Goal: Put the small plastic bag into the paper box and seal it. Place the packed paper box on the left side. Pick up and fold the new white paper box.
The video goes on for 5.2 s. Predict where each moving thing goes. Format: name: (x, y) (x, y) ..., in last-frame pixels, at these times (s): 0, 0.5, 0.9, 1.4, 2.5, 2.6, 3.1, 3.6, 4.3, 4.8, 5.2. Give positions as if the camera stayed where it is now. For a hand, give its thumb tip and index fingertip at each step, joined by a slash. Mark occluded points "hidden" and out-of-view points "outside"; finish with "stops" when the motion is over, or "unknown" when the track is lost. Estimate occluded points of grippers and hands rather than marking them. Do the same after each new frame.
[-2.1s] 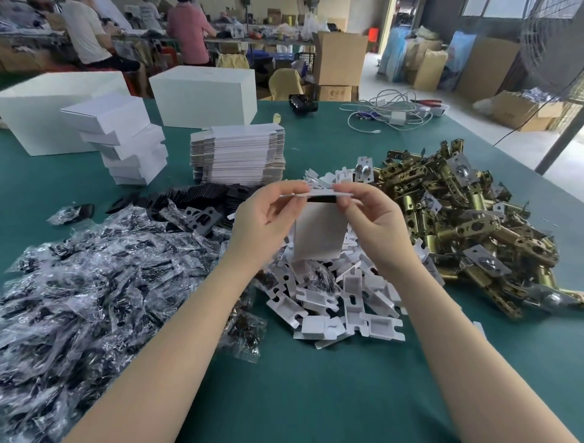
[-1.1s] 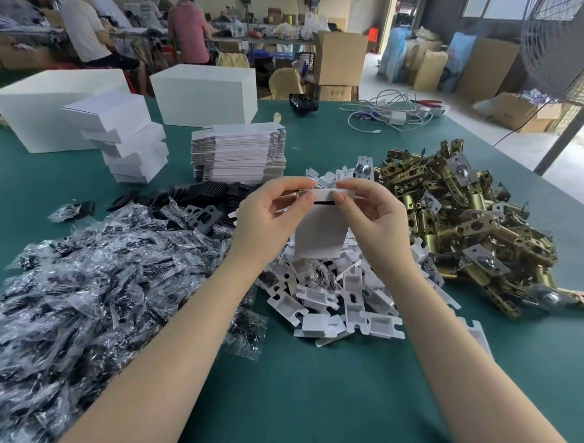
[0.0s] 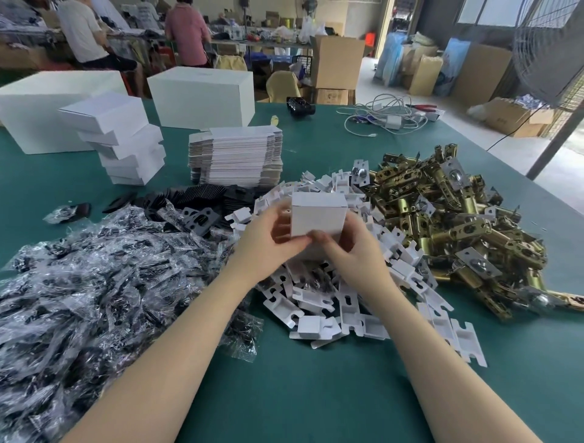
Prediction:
small white paper box: (318, 222) (298, 183) (137, 104) (164, 164) (153, 165) stops
small white paper box: hidden hidden hidden hidden hidden hidden hidden (249, 128) (251, 123) (306, 194) (305, 218)
left hand: (313, 241)/(305, 200) (304, 210)/(288, 188) (146, 111)/(135, 118) (154, 168)/(149, 154) (182, 118)/(176, 91) (240, 131)/(238, 101) (337, 251)/(337, 243) (255, 143)/(260, 134) (227, 117)/(226, 128) (284, 198)/(293, 194) (280, 218)/(287, 209)
right hand: (312, 233)/(324, 208) (346, 214)/(343, 206) (304, 243)/(304, 224) (297, 254)/(292, 236) (298, 254)/(294, 250) (299, 253)/(293, 246) (352, 231)/(353, 220) (317, 245)/(314, 234) (314, 247)/(309, 244) (360, 221)/(356, 206) (330, 247)/(339, 207)

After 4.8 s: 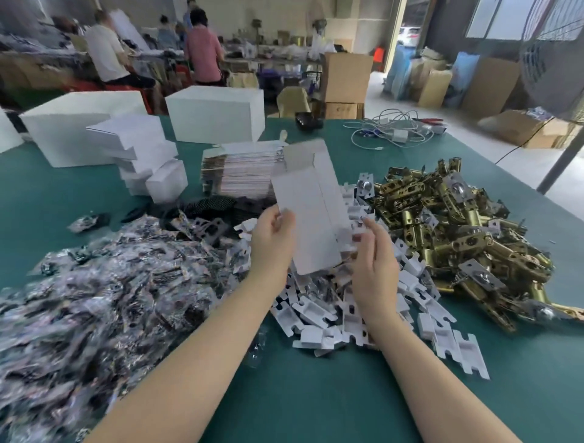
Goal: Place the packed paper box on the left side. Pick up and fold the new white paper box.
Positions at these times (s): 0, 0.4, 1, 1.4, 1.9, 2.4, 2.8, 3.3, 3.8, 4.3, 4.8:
small white paper box: (310, 206) (310, 229) (312, 227) (307, 226) (327, 214) (315, 208) (312, 215) (311, 223) (312, 228) (303, 218) (324, 232)
left hand: (290, 210)/(298, 206) (286, 229)/(292, 220) (291, 229)/(292, 219) (297, 211)/(303, 211) (319, 243)/(279, 201) (310, 230)/(311, 217) (303, 227)/(308, 216) (308, 227)/(314, 214) (305, 221)/(313, 218) (302, 214)/(298, 210) (314, 219)/(318, 222)
right hand: (363, 232)/(359, 218) (333, 257)/(343, 219) (329, 259)/(334, 216) (317, 262)/(312, 231) (343, 234)/(368, 211) (343, 236)/(362, 221) (346, 239)/(354, 216) (343, 247)/(341, 240) (348, 247)/(333, 242) (332, 244)/(308, 237) (342, 232)/(329, 243)

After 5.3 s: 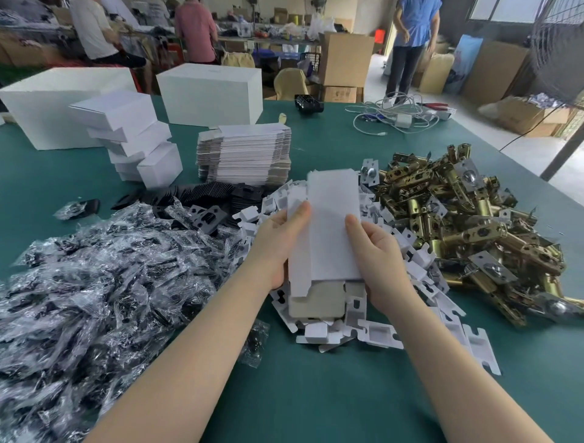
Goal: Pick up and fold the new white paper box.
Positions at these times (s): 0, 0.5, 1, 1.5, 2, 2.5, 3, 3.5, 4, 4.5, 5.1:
small white paper box: (326, 239) (339, 216) (337, 211) (332, 234) (334, 214) (336, 222) (339, 218) (338, 212) (328, 210) (331, 203) (325, 196)
left hand: (308, 199)/(316, 210) (329, 219)/(325, 181) (316, 221)/(328, 199) (323, 231)/(323, 217) (321, 211)/(321, 201) (323, 219)/(326, 211) (333, 230)/(338, 213) (340, 222)/(342, 203) (336, 222)/(344, 214) (331, 222)/(321, 188) (328, 240)/(315, 184)
right hand: (346, 217)/(337, 241) (370, 203)/(354, 195) (369, 210)/(354, 193) (341, 238)/(347, 222) (341, 238)/(348, 192) (337, 245)/(339, 228) (346, 228)/(358, 208) (354, 220)/(354, 211) (352, 220)/(349, 222) (350, 223)/(355, 212) (344, 226)/(350, 200)

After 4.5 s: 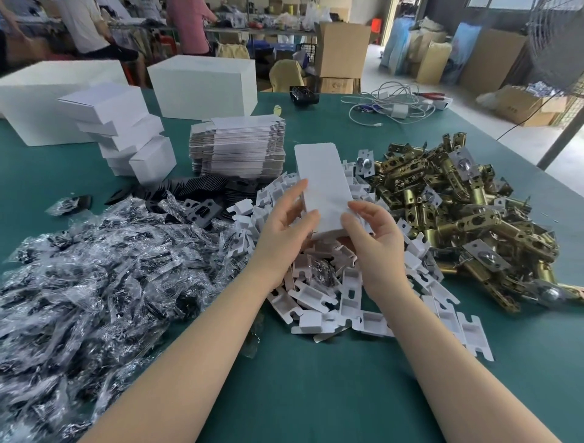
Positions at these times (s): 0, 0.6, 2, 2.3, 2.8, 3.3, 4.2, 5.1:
small white paper box: (325, 194) (319, 187) (322, 187) (322, 189) (326, 192) (306, 191) (330, 211) (309, 200)
left hand: (325, 213)/(315, 178) (323, 231)/(309, 175) (330, 218)/(317, 173) (335, 228)/(318, 177) (331, 218)/(319, 179) (336, 201)/(319, 188) (309, 227)/(317, 195) (300, 208)/(292, 194)
right hand: (344, 214)/(349, 203) (338, 217)/(344, 190) (345, 209)/(351, 189) (346, 208)/(351, 190) (342, 211)/(354, 192) (323, 221)/(318, 206) (337, 224)/(338, 199) (394, 184)/(399, 166)

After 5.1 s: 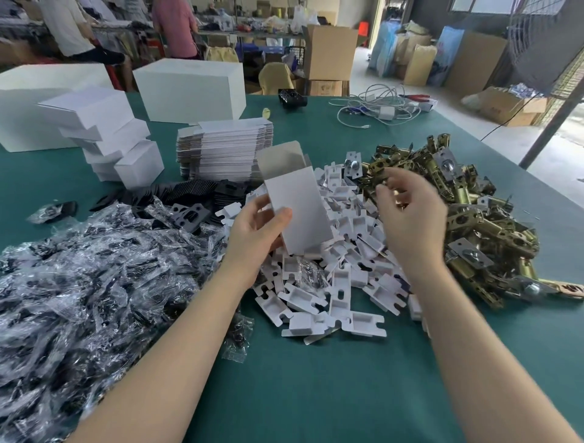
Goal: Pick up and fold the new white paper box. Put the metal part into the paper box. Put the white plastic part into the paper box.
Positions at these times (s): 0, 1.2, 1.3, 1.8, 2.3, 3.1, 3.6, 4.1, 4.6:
small white paper box: (297, 203) (302, 207) (302, 207) (317, 210) (307, 204) (312, 211) stops
brass door latch: (458, 220) (432, 221) (433, 220) (442, 213) (412, 152) (306, 178) hidden hidden hidden
white plastic part: hidden hidden hidden hidden hidden hidden hidden (389, 233) (387, 215)
left hand: (288, 211)/(279, 196) (295, 216)/(288, 196) (295, 217)/(287, 195) (303, 233)/(297, 204) (294, 224)/(287, 195) (299, 226)/(293, 199) stops
right hand: (380, 186)/(384, 168) (425, 227)/(407, 203) (429, 229)/(420, 201) (442, 206)/(448, 190) (434, 134)/(428, 117) (311, 182)/(302, 169) (380, 181)/(373, 171) (386, 222)/(386, 221) (395, 206)/(401, 212)

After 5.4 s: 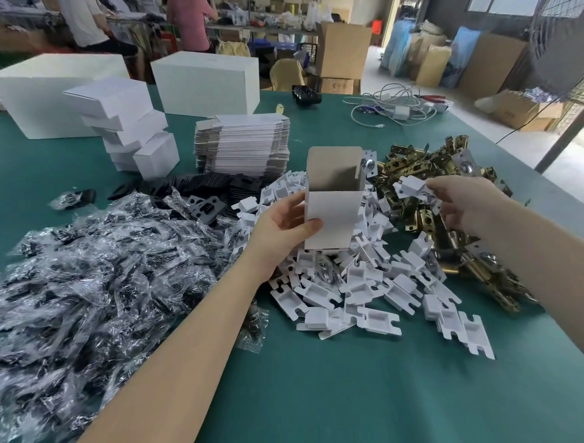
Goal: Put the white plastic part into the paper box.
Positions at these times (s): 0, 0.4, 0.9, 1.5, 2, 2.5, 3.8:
white plastic part: (412, 187) (417, 165) (380, 203) hidden hidden hidden hidden
white plastic part: hidden hidden hidden hidden hidden (382, 237) (351, 174)
right hand: (425, 186)/(429, 194) (428, 170)/(428, 170) (395, 195)/(400, 203) (351, 236)/(365, 235) (359, 238)/(365, 240) (384, 251)/(375, 227) (347, 155)/(349, 147)

